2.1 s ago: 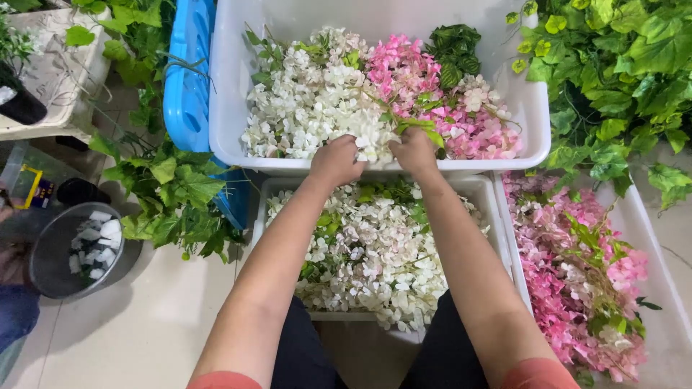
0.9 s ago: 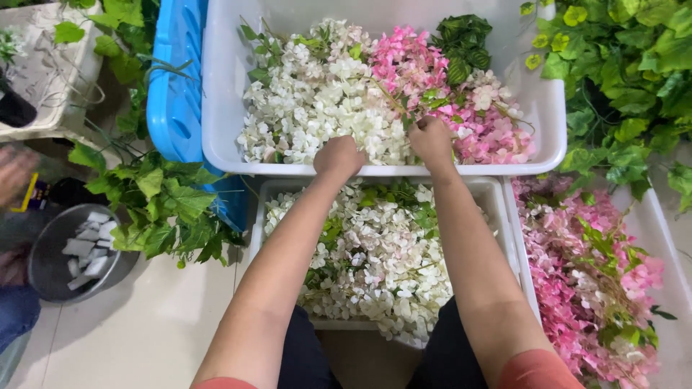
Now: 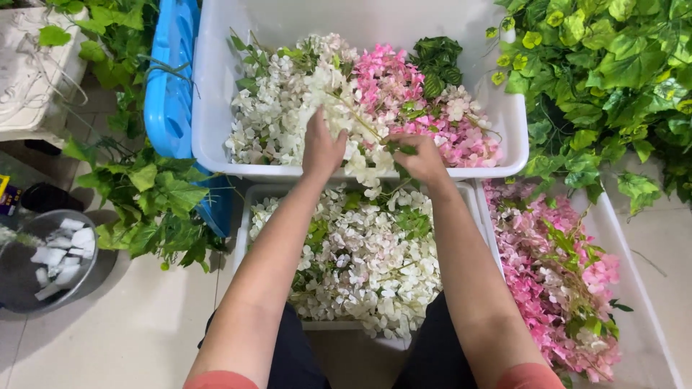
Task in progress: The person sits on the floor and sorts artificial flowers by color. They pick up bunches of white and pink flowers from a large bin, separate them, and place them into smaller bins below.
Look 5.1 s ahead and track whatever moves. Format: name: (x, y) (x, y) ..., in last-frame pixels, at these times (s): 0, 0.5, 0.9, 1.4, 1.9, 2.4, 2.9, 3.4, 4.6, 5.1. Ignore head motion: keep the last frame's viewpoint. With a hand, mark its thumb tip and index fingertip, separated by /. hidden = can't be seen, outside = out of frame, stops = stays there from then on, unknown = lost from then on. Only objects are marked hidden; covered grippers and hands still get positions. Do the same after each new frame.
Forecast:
white artificial flower spray with green leaves: (348, 128) (343, 126) (345, 116) (349, 115) (357, 110) (380, 139) (423, 109) (361, 151) (337, 183) (388, 169)
left hand: (344, 130)/(322, 106) (282, 122)/(288, 122) (325, 117)/(309, 101) (396, 142)/(391, 94) (358, 119)/(366, 102) (361, 143)/(371, 118) (361, 155)/(341, 131) (353, 140)/(365, 139) (322, 148)/(328, 152) (412, 222)/(394, 188)
right hand: (394, 159)/(396, 162) (404, 150)/(402, 151) (407, 130)/(411, 127) (413, 93)/(416, 93) (442, 81)/(432, 77) (437, 150)/(442, 155) (470, 162)/(455, 186) (368, 212)/(375, 227) (377, 227)/(371, 216) (385, 188)/(383, 178)

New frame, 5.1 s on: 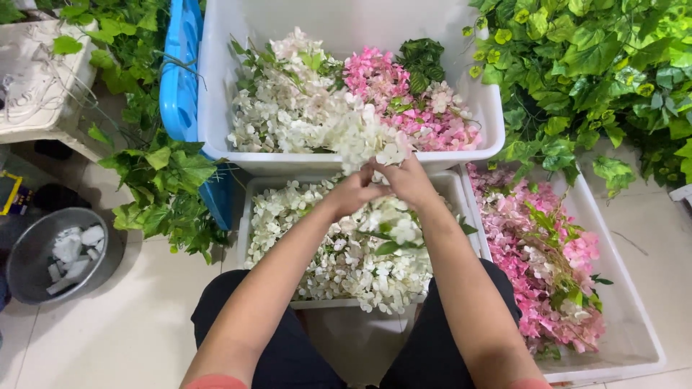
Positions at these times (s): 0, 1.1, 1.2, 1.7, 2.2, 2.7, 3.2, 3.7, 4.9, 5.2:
white artificial flower spray with green leaves: (373, 146) (388, 165) (389, 164) (395, 132) (372, 160) (359, 165) (388, 153) (367, 150) (482, 147) (460, 146)
pale pinkish-white artificial flower sprig: (314, 97) (295, 73) (301, 88) (283, 105) stops
left hand: (396, 190)/(380, 167) (325, 127)/(285, 93) (326, 122)/(292, 93) (323, 120)/(327, 128) (333, 107)/(370, 114) (297, 113)/(305, 119) (352, 128)/(339, 165) (352, 140)/(350, 131) (437, 251)/(437, 215) (408, 192)/(407, 195)
right hand: (371, 162)/(369, 154) (423, 178)/(410, 172) (419, 179)/(403, 170) (426, 131)/(424, 132) (375, 193)/(353, 187) (402, 184)/(392, 179) (431, 134)/(421, 129) (354, 193)/(355, 194) (521, 115)/(508, 117) (509, 118)/(505, 124)

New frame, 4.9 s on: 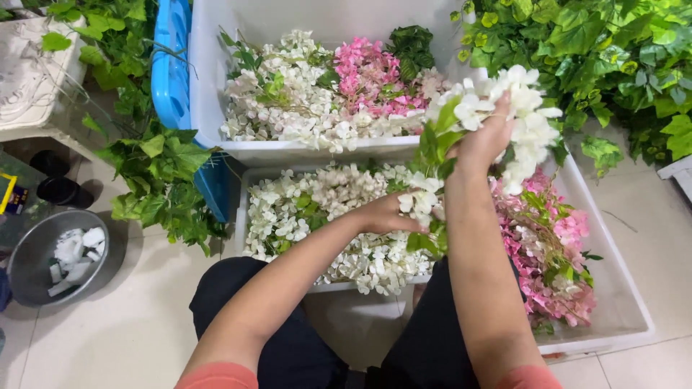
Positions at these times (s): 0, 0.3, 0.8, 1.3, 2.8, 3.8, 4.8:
white artificial flower spray with green leaves: (470, 130) (449, 130) (384, 144) (389, 139) (383, 168) (393, 168) (389, 152)
left hand: (429, 233)/(430, 200) (400, 176)/(399, 180) (335, 129)/(331, 142) (316, 124)/(317, 134) (359, 150)/(359, 136) (358, 167)/(360, 147) (370, 164)/(369, 149)
right hand: (507, 97)/(495, 100) (497, 102)/(494, 109) (426, 147)/(434, 108) (423, 122)/(420, 115) (390, 153)/(396, 107) (425, 113)/(425, 125) (383, 129)/(380, 131)

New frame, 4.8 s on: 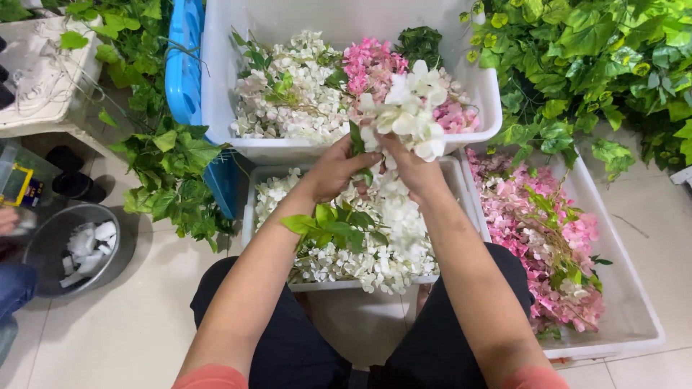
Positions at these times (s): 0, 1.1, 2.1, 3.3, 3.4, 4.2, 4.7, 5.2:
white artificial flower spray with green leaves: (395, 146) (426, 153) (449, 153) (468, 148) (468, 148) (425, 117) (413, 135) (376, 102)
left hand: (375, 157)/(375, 143) (378, 153)/(388, 149) (373, 167)/(365, 179) (377, 161)/(376, 177) (377, 169)/(377, 185) (360, 148)/(351, 143) (360, 148)/(362, 143) (308, 114)/(316, 118)
right hand: (388, 123)/(386, 125) (464, 107)/(448, 111) (510, 108)/(494, 125) (548, 113)/(515, 121) (548, 113)/(514, 118) (457, 141)/(495, 123) (415, 144)/(441, 93) (416, 172)/(412, 159)

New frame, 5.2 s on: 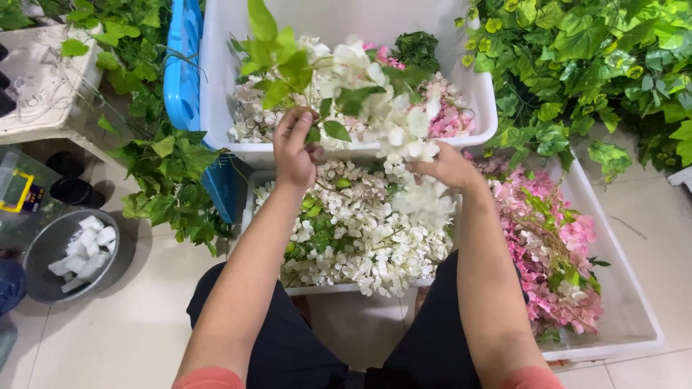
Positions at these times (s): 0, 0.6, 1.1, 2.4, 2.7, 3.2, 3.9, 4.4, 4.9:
white artificial flower spray with green leaves: (373, 103) (360, 80) (382, 108) (424, 130) (419, 131) (404, 134) (379, 199) (392, 185) (414, 184)
left hand: (306, 114)/(314, 118) (280, 107)/(289, 115) (339, 136)/(342, 136) (399, 190)/(378, 155) (389, 190)/(377, 175) (355, 172)/(357, 157) (364, 197)/(366, 171) (344, 160)/(348, 168) (346, 181)/(348, 192)
right hand: (413, 171)/(409, 159) (423, 158)/(430, 140) (406, 141)/(477, 84) (456, 123)/(453, 135) (451, 120)/(431, 116) (439, 127)/(494, 90) (394, 193)/(380, 164) (406, 155)/(402, 138) (422, 153)/(418, 144)

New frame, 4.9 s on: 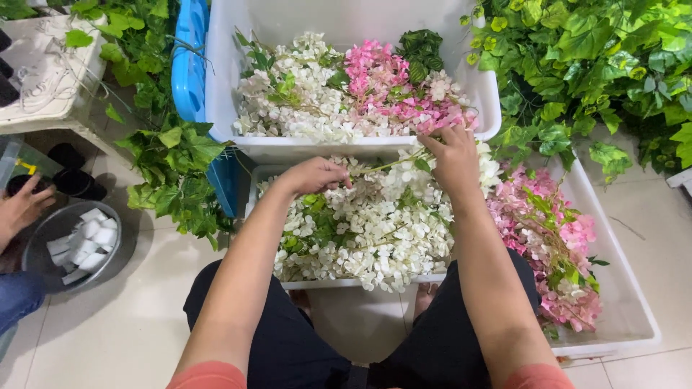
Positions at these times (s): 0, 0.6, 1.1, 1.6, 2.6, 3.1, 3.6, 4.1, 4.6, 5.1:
white artificial flower spray with green leaves: (416, 178) (421, 180) (413, 170) (402, 180) (369, 193) (363, 189) (353, 180) (356, 182) (354, 192) (352, 199)
left hand: (348, 175)/(350, 185) (347, 192)/(348, 205) (389, 194)/(374, 154) (369, 194)/(372, 182) (330, 197)/(332, 183) (334, 183)/(328, 180) (316, 179)/(321, 164) (345, 187)/(343, 169) (340, 194)/(334, 183) (340, 202)/(333, 196)
right hand: (425, 147)/(420, 138) (419, 151)/(413, 148) (407, 154)/(399, 149) (399, 151)/(390, 149) (400, 196)/(404, 172) (390, 196)/(392, 164) (383, 191)/(379, 155) (365, 173)/(378, 163) (355, 190)/(367, 182) (351, 201)/(366, 206)

